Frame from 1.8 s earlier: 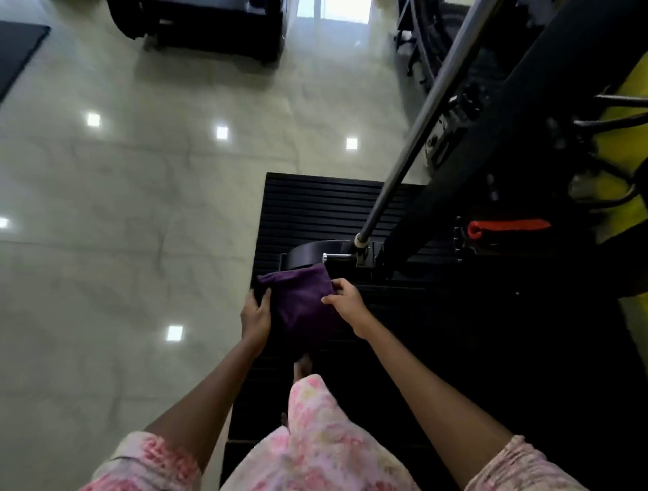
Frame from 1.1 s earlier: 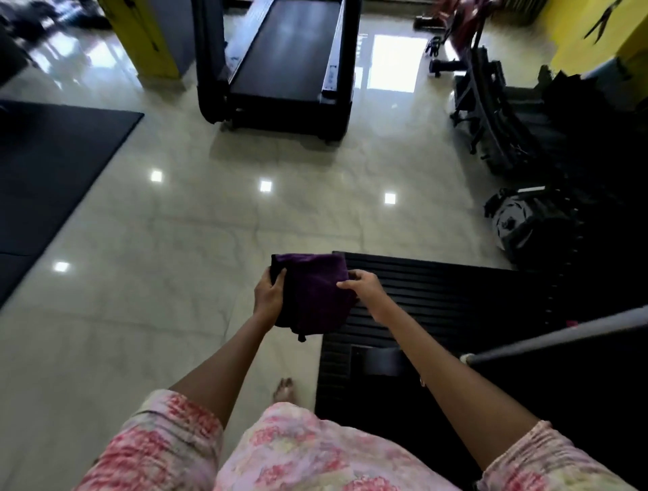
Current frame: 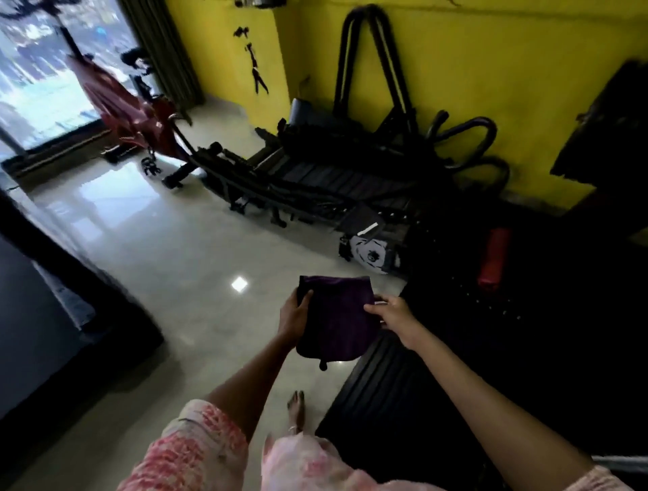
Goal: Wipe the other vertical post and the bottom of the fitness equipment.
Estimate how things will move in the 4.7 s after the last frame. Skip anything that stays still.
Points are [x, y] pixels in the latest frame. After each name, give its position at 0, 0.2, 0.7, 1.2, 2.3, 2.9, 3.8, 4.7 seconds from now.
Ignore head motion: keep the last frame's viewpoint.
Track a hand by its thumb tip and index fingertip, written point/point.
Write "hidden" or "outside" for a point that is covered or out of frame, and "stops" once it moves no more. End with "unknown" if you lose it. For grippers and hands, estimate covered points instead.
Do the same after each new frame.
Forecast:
purple and dark gray cleaning cloth: [336, 318] [369, 281] [468, 311] [495, 358] [532, 431] [520, 432] [514, 422] [500, 458]
left hand: [309, 292]/[310, 287] [352, 252]/[356, 249] [473, 277]/[476, 277] [507, 330]/[513, 333] [508, 392]/[527, 390] [567, 418]/[576, 400] [565, 418]/[573, 399] [561, 417]/[571, 398]
right hand: [363, 307]/[365, 300] [393, 282]/[397, 277] [486, 330]/[492, 329] [499, 390]/[511, 382] [524, 419]/[545, 437] [535, 417]/[569, 436] [501, 411]/[532, 428] [477, 453]/[508, 450]

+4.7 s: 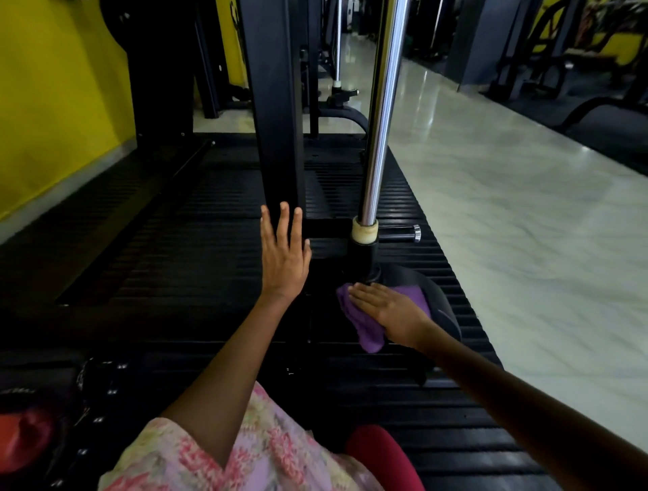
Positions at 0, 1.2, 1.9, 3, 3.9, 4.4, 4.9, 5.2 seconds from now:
purple and dark gray cleaning cloth: [380, 312] [416, 296] [426, 299] [434, 311] [449, 315] [446, 312] [457, 344] [458, 346]
left hand: [309, 237]/[293, 204] [381, 214]/[366, 220] [380, 215]/[365, 219] [383, 249]/[362, 226] [429, 277]/[411, 268] [425, 279]/[404, 282] [422, 282]/[406, 275] [418, 281]/[408, 272]
right hand: [392, 341]/[363, 307] [389, 266]/[392, 253] [389, 298]/[392, 272] [421, 279]/[429, 263] [431, 299]/[435, 288] [426, 291]/[427, 278] [455, 312]/[449, 313] [453, 314]/[450, 318]

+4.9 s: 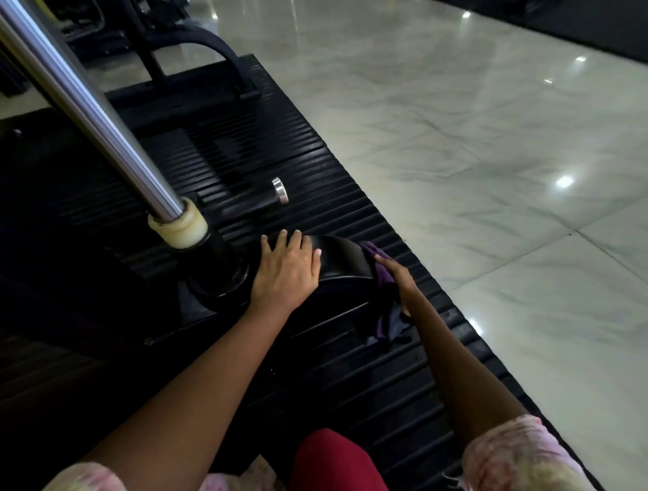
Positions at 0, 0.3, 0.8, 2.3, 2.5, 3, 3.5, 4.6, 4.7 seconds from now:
purple and dark gray cleaning cloth: [386, 294] [388, 295] [371, 269] [355, 315] [348, 314] [317, 316] [328, 309] [265, 353] [266, 348]
left hand: [315, 251]/[298, 243] [310, 250]/[299, 238] [309, 248]/[300, 244] [199, 394]/[173, 384] [218, 398]/[161, 370] [226, 401]/[164, 369] [222, 411]/[165, 369] [209, 411]/[160, 377] [209, 408]/[161, 377]
right hand: [373, 259]/[369, 261] [372, 261]/[372, 264] [350, 250]/[348, 242] [306, 282]/[317, 274] [293, 298]/[305, 279] [268, 306]/[273, 289] [287, 298]/[304, 284] [223, 379]/[215, 358] [226, 366]/[217, 349]

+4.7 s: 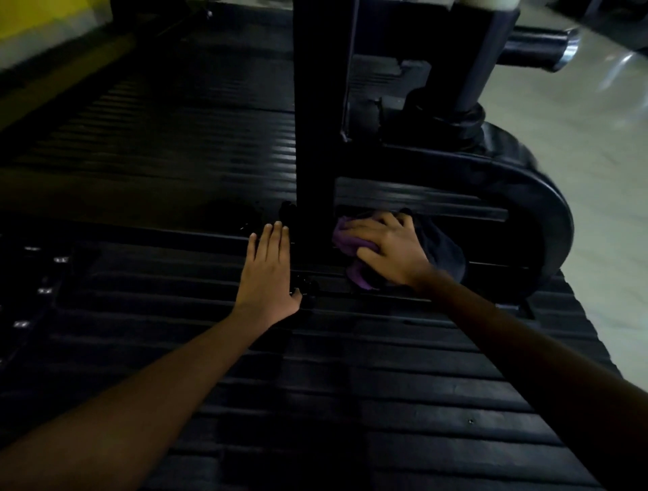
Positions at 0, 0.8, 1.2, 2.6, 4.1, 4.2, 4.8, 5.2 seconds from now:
purple and dark gray cleaning cloth: [399, 249] [402, 241] [405, 237] [419, 247] [477, 256] [487, 261] [488, 265] [584, 221]
left hand: [302, 283]/[281, 221] [287, 280]/[281, 221] [294, 283]/[283, 221] [288, 283]/[280, 225] [386, 266]/[371, 204] [391, 269]/[367, 202] [392, 279]/[373, 206] [394, 278]/[374, 208]
right hand: [354, 242]/[341, 228] [350, 242]/[346, 219] [349, 218]/[353, 203] [389, 227]/[387, 209] [460, 214]/[471, 213] [470, 230]/[480, 231] [503, 247]/[507, 237] [523, 215]/[527, 184]

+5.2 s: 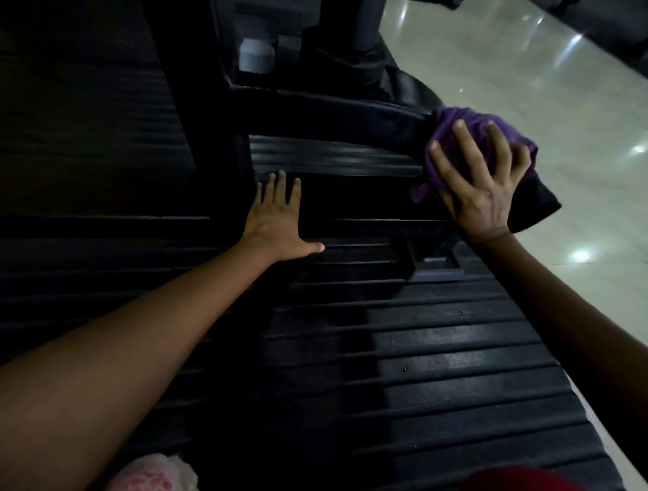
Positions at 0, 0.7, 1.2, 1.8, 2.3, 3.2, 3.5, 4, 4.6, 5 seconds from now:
purple and dark gray cleaning cloth: [486, 167] [454, 141] [424, 117] [354, 107] [462, 181] [406, 219] [398, 222] [416, 227] [406, 224] [373, 219]
left hand: [323, 244]/[295, 172] [319, 242]/[294, 173] [321, 241]/[296, 172] [319, 242]/[296, 173] [323, 239]/[295, 172] [321, 242]/[295, 173] [321, 242]/[295, 174] [321, 242]/[296, 173] [325, 243]/[290, 163] [313, 242]/[284, 162]

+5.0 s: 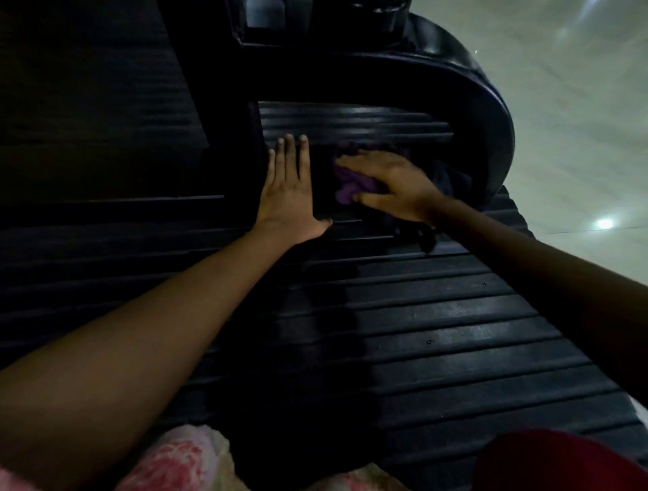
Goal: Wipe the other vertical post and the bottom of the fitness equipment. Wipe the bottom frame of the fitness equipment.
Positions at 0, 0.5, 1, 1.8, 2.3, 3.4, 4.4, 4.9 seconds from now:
purple and dark gray cleaning cloth: [395, 190] [402, 186] [435, 193] [396, 253] [449, 350] hidden hidden hidden
left hand: [332, 217]/[299, 133] [330, 221]/[299, 135] [330, 219]/[301, 145] [372, 210]/[400, 214] [386, 346]/[362, 340] unknown
right hand: [359, 194]/[350, 157] [341, 162]/[352, 141] [394, 165]/[421, 151] [431, 159]/[413, 185] [531, 422]/[471, 345] unknown

